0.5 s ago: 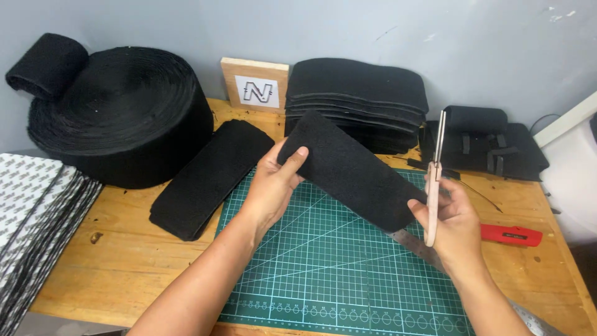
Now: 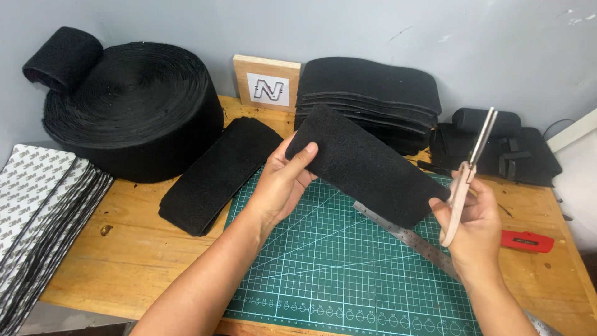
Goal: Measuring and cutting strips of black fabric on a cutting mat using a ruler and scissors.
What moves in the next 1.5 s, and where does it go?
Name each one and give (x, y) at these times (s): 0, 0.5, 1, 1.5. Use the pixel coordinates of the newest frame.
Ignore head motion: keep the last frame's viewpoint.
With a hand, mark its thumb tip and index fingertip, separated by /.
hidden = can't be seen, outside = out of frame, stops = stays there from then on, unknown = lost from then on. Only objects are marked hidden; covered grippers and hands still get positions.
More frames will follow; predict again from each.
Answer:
black fabric strip: (366, 166) (358, 168) (326, 156) (331, 160)
scissors with pale pink handles: (465, 177) (453, 182) (422, 196) (419, 194)
left hand: (313, 147)/(318, 127) (335, 164)/(334, 143) (318, 145)/(317, 146) (321, 147)/(321, 145)
right hand: (434, 202)/(460, 174) (421, 206)/(447, 180) (397, 225)/(411, 192) (398, 221)/(410, 192)

